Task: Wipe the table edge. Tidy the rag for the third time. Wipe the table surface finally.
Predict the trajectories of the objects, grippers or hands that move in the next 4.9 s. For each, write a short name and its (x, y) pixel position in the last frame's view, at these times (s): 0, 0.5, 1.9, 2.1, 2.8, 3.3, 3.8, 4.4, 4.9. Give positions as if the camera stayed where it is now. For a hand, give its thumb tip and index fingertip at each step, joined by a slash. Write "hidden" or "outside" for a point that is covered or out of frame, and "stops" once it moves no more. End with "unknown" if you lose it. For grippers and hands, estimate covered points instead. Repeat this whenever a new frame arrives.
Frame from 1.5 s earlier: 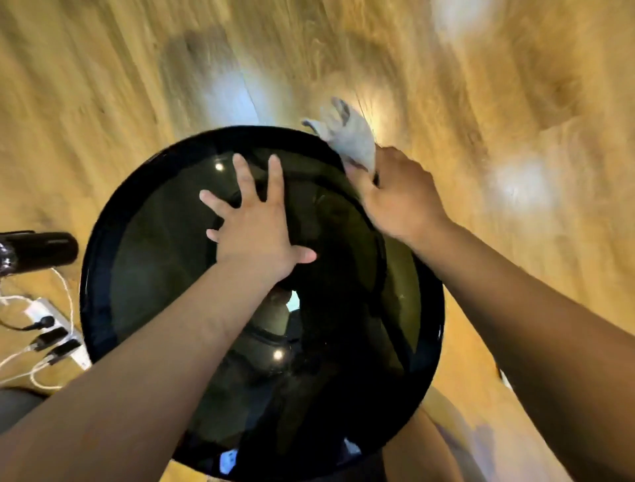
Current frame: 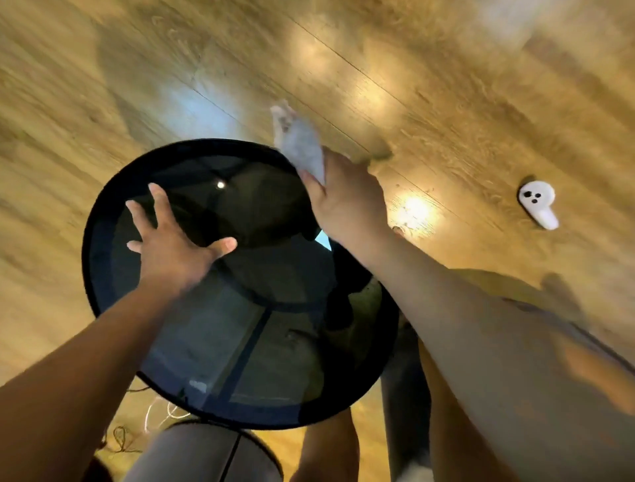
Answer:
light grey rag: (300, 142) (326, 158) (385, 200) (402, 242) outside (338, 469) (311, 478) (283, 370) (274, 409)
left hand: (233, 239)/(155, 184) (232, 237)/(154, 183) (238, 375)/(196, 379) (257, 432)/(249, 414) outside outside/(282, 478) outside (253, 415)/(219, 394) (234, 429)/(201, 413)
right hand: (319, 183)/(326, 187) (321, 180)/(324, 181) (364, 215)/(362, 206) (385, 261)/(390, 238) outside outside/(318, 426) (326, 476)/(313, 461) (325, 358)/(295, 358) (301, 415)/(285, 405)

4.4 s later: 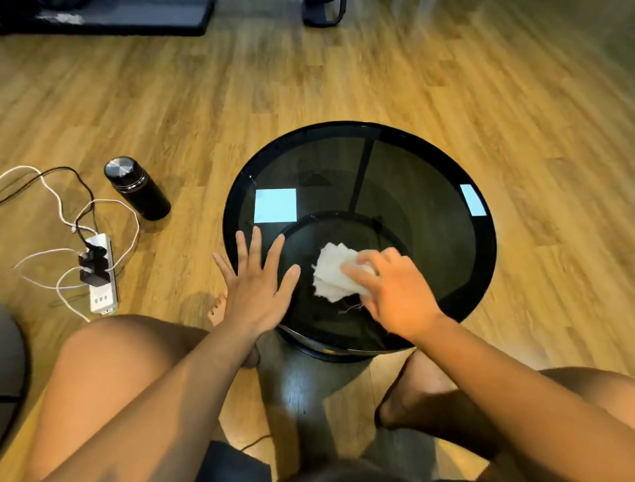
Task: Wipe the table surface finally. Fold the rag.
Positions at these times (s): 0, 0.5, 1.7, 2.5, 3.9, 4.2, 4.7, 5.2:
light grey rag: (339, 271) (313, 277) (452, 207) (464, 188) (467, 226) (380, 290) (277, 278) (381, 314)
left hand: (294, 263)/(278, 234) (273, 251)/(258, 224) (269, 239)/(256, 213) (262, 230)/(247, 207) (255, 232)/(235, 213) (258, 234)/(240, 218) (263, 256)/(223, 241) (366, 309)/(362, 279)
right hand: (381, 293)/(366, 266) (319, 310)/(321, 285) (462, 225)/(470, 216) (459, 207)/(469, 210) (468, 255)/(479, 257) (381, 323)/(386, 298) (265, 282)/(271, 269) (413, 291)/(383, 285)

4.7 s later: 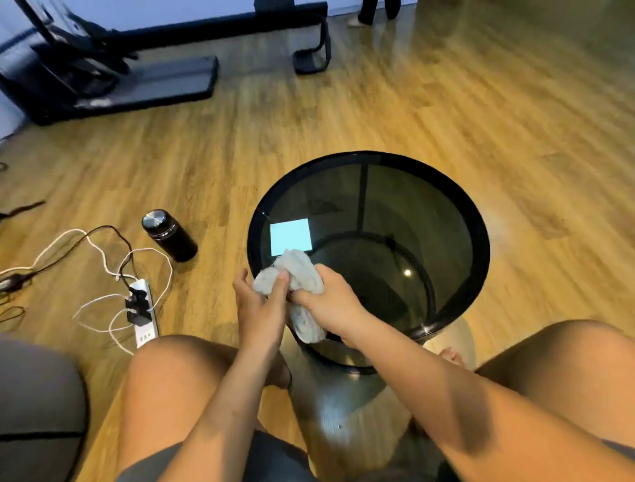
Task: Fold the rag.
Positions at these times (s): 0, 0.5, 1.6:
light grey rag: (297, 288) (382, 303) (338, 301)
left hand: (283, 271)/(250, 264) (367, 297)/(363, 277) (313, 342)/(303, 276)
right hand: (287, 291)/(291, 282) (406, 281)/(383, 282) (378, 324)/(366, 268)

